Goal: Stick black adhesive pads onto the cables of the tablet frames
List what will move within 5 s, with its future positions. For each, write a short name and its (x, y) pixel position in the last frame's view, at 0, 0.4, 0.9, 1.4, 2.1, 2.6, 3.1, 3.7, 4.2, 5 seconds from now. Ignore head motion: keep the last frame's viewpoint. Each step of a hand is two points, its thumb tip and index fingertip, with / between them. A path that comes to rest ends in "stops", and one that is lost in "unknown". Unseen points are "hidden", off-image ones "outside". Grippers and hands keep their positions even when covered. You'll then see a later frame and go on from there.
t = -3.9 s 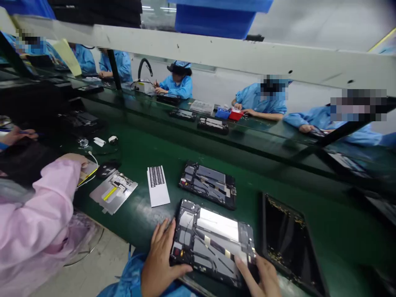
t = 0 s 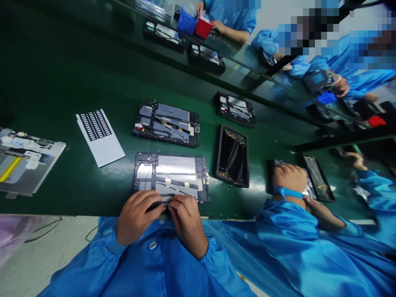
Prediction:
black tablet frame with cables: (171, 180) (170, 180) (162, 193) (162, 193) (169, 183) (169, 182) stops
white sheet of black adhesive pads: (100, 138) (100, 138) (97, 143) (98, 145) (110, 138) stops
left hand: (162, 207)/(164, 208) (161, 211)/(163, 210) (104, 157)/(94, 136) (106, 160)/(93, 135) (188, 206)/(189, 204) (190, 203)/(189, 204) (195, 202)/(193, 204) (195, 200)/(192, 204) (194, 201)/(192, 204) (188, 203)/(187, 203)
right hand: (172, 208)/(167, 205) (170, 217)/(165, 207) (124, 173)/(117, 167) (98, 139)/(98, 142) (200, 206)/(197, 205) (197, 205)/(193, 202) (202, 205)/(199, 202) (201, 203)/(197, 201) (201, 204)/(197, 200) (196, 212)/(196, 199)

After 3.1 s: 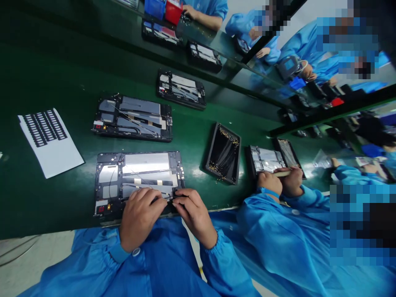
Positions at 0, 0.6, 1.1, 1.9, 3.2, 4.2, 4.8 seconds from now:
black tablet frame with cables: (140, 185) (139, 183) (139, 184) (140, 182) (124, 113) (129, 116) (129, 116)
black tablet frame with cables: (181, 89) (181, 89) (181, 89) (181, 89) (181, 89) (181, 89) (96, 8)
left hand: (166, 202)/(166, 205) (166, 200)/(165, 204) (166, 201)/(165, 204) (158, 205)/(157, 206) (104, 131)/(79, 101) (66, 47)/(53, 35) (62, 39)/(50, 23)
right hand: (175, 204)/(171, 201) (174, 203)/(170, 201) (174, 203)/(169, 200) (171, 212)/(167, 200) (152, 136)/(153, 126) (156, 76)/(158, 76) (153, 55)/(157, 50)

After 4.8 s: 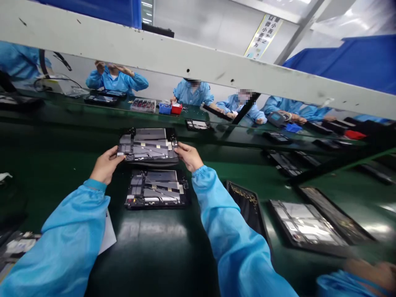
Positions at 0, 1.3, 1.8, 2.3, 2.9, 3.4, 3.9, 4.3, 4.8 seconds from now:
black tablet frame with cables: (148, 146) (162, 267) (146, 268) (146, 268) (166, 251) (166, 250) (167, 249) (167, 247) (168, 246)
white sheet of black adhesive pads: (108, 233) (98, 230) (105, 243) (104, 239) (107, 236) stops
left hand: (126, 154)/(121, 146) (99, 248)/(98, 223) (106, 258)/(88, 228) (103, 256)/(97, 230) (151, 293)/(151, 283) (152, 294)/(152, 284) (149, 293)/(156, 288) (155, 292)/(157, 292) (157, 288)/(156, 294)
right hand: (173, 149)/(175, 144) outside/(183, 270) (98, 246)/(97, 247) (145, 247)/(144, 254) (165, 295)/(160, 293) (163, 292)/(159, 290) (162, 291)/(157, 290) (170, 296)/(165, 291) (169, 291)/(163, 288)

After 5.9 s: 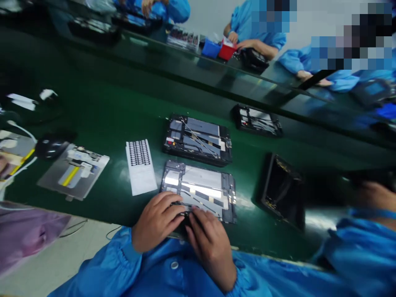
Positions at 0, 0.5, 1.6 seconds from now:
left hand: (176, 208)/(180, 206) (143, 179)/(138, 156) (148, 180)/(147, 163)
right hand: (191, 226)/(188, 215) (146, 165)/(146, 166) (146, 164)/(146, 165)

